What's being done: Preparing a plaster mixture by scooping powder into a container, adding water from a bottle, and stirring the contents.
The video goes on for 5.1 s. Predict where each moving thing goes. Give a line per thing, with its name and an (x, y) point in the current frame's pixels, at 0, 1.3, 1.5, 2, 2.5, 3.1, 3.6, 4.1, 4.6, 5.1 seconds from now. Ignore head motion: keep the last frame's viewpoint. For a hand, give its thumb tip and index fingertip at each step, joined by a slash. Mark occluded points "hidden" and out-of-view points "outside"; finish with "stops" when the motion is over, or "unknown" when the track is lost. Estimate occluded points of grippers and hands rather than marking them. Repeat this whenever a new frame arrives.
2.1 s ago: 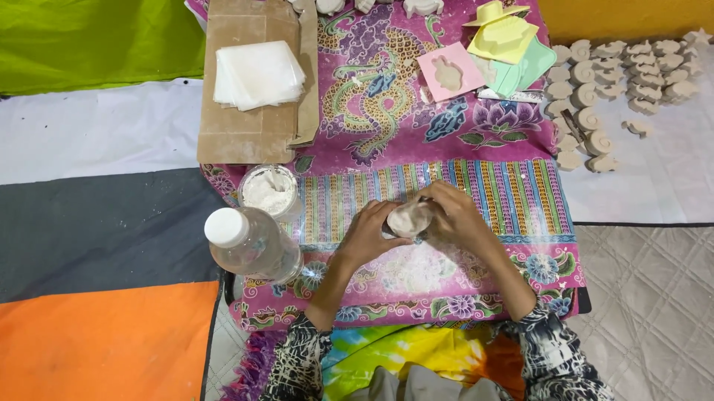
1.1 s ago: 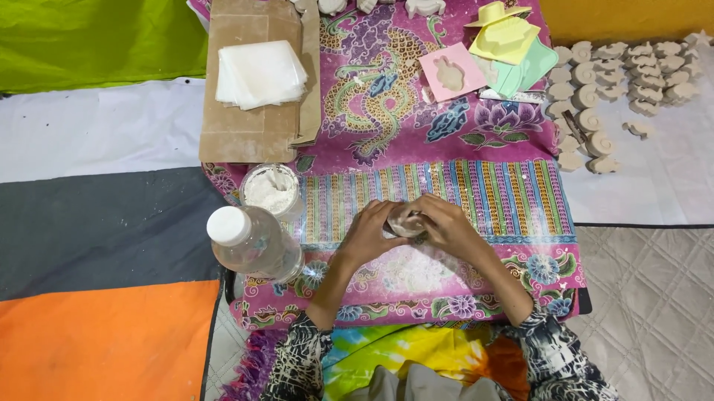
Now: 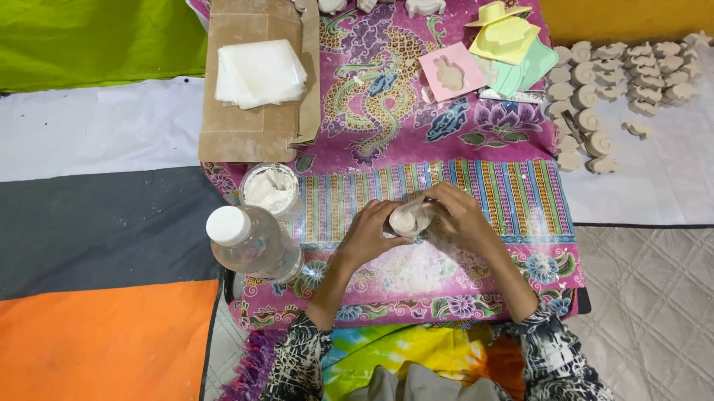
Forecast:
small metal stirring spoon: (418, 206) (416, 214) (418, 214) (424, 204) (433, 214) (422, 207) (427, 211) (413, 219) (412, 220) (416, 213)
right hand: (429, 205)/(420, 198) (421, 216)/(411, 213) (423, 217)/(414, 214) (431, 203)/(422, 196) (442, 216)/(433, 211) (431, 208)/(419, 204) (436, 212)/(424, 205) (415, 232)/(407, 217) (429, 231)/(415, 219) (417, 218)/(412, 214)

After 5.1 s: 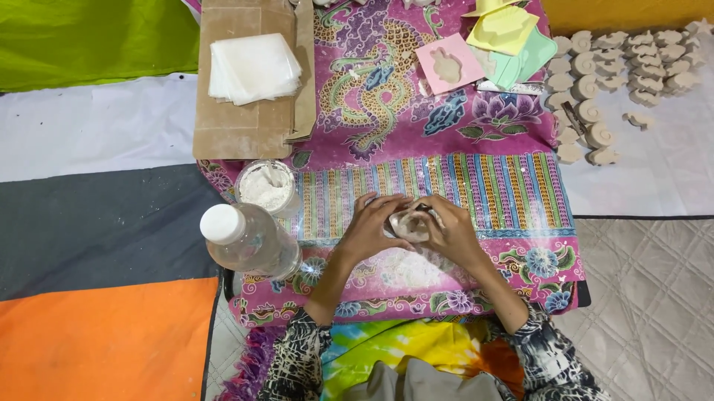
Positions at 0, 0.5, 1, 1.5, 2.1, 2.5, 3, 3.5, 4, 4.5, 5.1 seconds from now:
small clear plastic mixing cup: (411, 224) (411, 225) (408, 219) (409, 219) (412, 209) (407, 212) stops
small metal stirring spoon: (415, 208) (415, 215) (417, 202) (419, 206) (427, 198) (422, 205) (417, 209) (404, 204) (407, 196) stops
left hand: (411, 250)/(408, 202) (408, 246)/(408, 201) (409, 240)/(407, 199) (409, 243)/(406, 200) (417, 239)/(398, 187) (408, 232)/(400, 186) (410, 235)/(397, 183) (406, 233)/(392, 177) (406, 235)/(394, 178) (407, 235)/(395, 181) (411, 239)/(395, 183)
right hand: (416, 213)/(411, 209) (431, 219)/(416, 212) (418, 206)/(412, 198) (428, 209)/(422, 202) (435, 199)/(431, 193) (424, 209)/(416, 202) (422, 208)/(414, 206) (410, 204)/(401, 204) (416, 194)/(407, 188) (411, 195)/(407, 189) (414, 198)/(412, 193)

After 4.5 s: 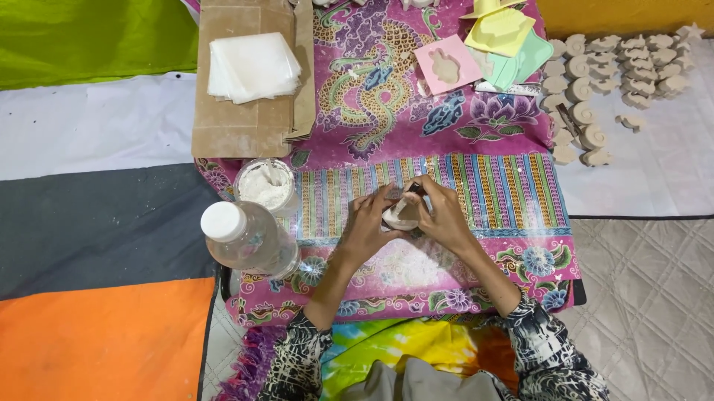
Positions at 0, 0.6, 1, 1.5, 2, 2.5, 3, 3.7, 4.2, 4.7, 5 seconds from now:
small metal stirring spoon: (405, 197) (409, 198) (412, 194) (422, 192) (418, 202) (422, 193) (417, 199) (412, 191) (416, 200) (420, 190) (418, 201)
right hand: (410, 195)/(406, 189) (413, 199)/(411, 194) (419, 196)/(411, 189) (433, 188)/(431, 183) (425, 204)/(418, 200) (425, 194)/(419, 190) (421, 197)/(415, 192) (425, 188)/(414, 184) (420, 200)/(413, 197) (420, 188)/(413, 184) (422, 200)/(418, 196)

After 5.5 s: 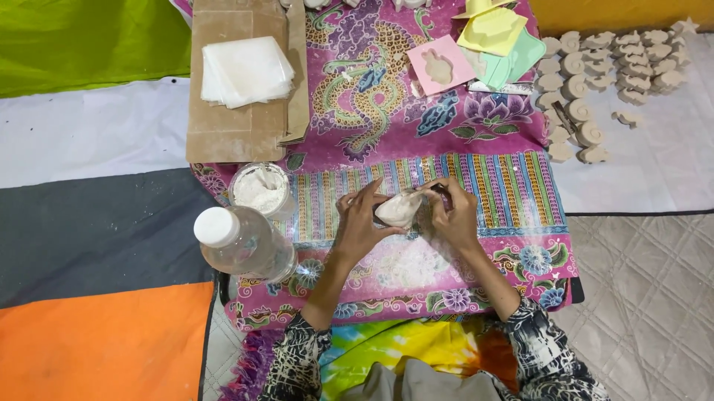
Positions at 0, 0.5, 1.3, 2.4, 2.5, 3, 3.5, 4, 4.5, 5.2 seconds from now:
small metal stirring spoon: (421, 190) (418, 196) (420, 203) (416, 201) (412, 198) (413, 196) (412, 197) (417, 201) (422, 197) (411, 205)
right hand: (428, 190)/(429, 188) (420, 196)/(413, 195) (418, 200)/(415, 200) (419, 198)/(416, 196) (417, 198)/(413, 196) (414, 198)/(412, 196) (414, 199)/(413, 197) (420, 201)/(417, 198) (427, 196)/(427, 191) (414, 207)/(412, 205)

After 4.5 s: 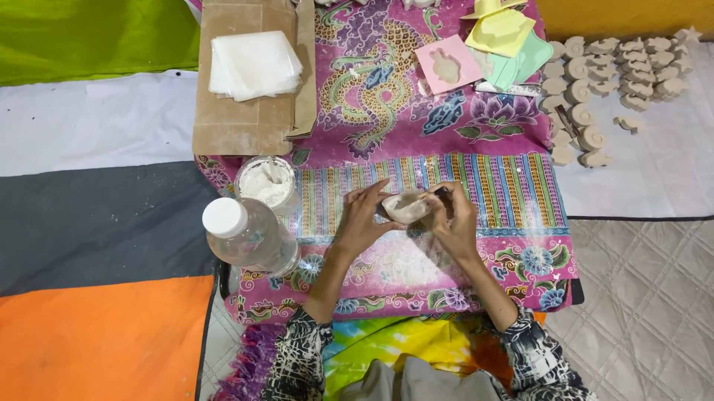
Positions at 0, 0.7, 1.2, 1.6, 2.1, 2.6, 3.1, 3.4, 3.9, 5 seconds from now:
small metal stirring spoon: (425, 195) (414, 203) (412, 198) (418, 196) (415, 190) (413, 192) (414, 198) (414, 198) (415, 198) (405, 189)
right hand: (430, 194)/(431, 190) (418, 205)/(415, 203) (416, 196)/(416, 197) (423, 193)/(420, 191) (418, 187)/(415, 180) (423, 190)/(417, 185) (415, 202)/(412, 197) (419, 198)/(413, 195) (419, 197)/(413, 193) (411, 187)/(402, 182)

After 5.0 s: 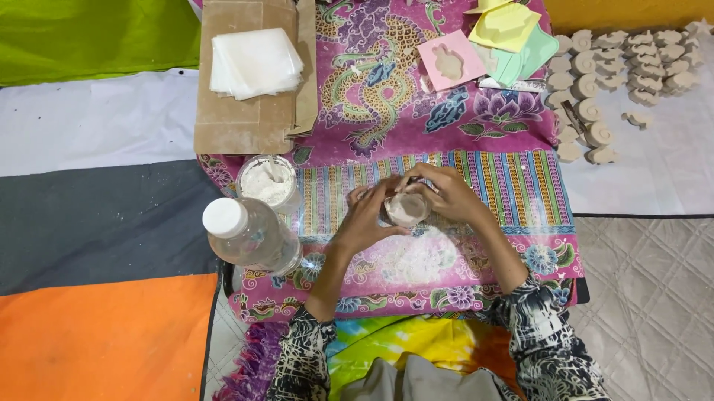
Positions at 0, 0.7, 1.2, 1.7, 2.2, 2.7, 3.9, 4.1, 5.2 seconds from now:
small metal stirring spoon: (406, 187) (425, 196) (410, 194) (422, 205) (410, 194) (414, 186) (417, 187) (421, 194) (406, 194)
right hand: (412, 185)/(403, 180) (436, 196)/(428, 193) (416, 195)/(408, 187) (428, 206)/(423, 199) (418, 194)/(408, 188) (419, 184)/(410, 180) (422, 189)/(417, 183) (426, 196)/(419, 190) (413, 193)/(404, 188)

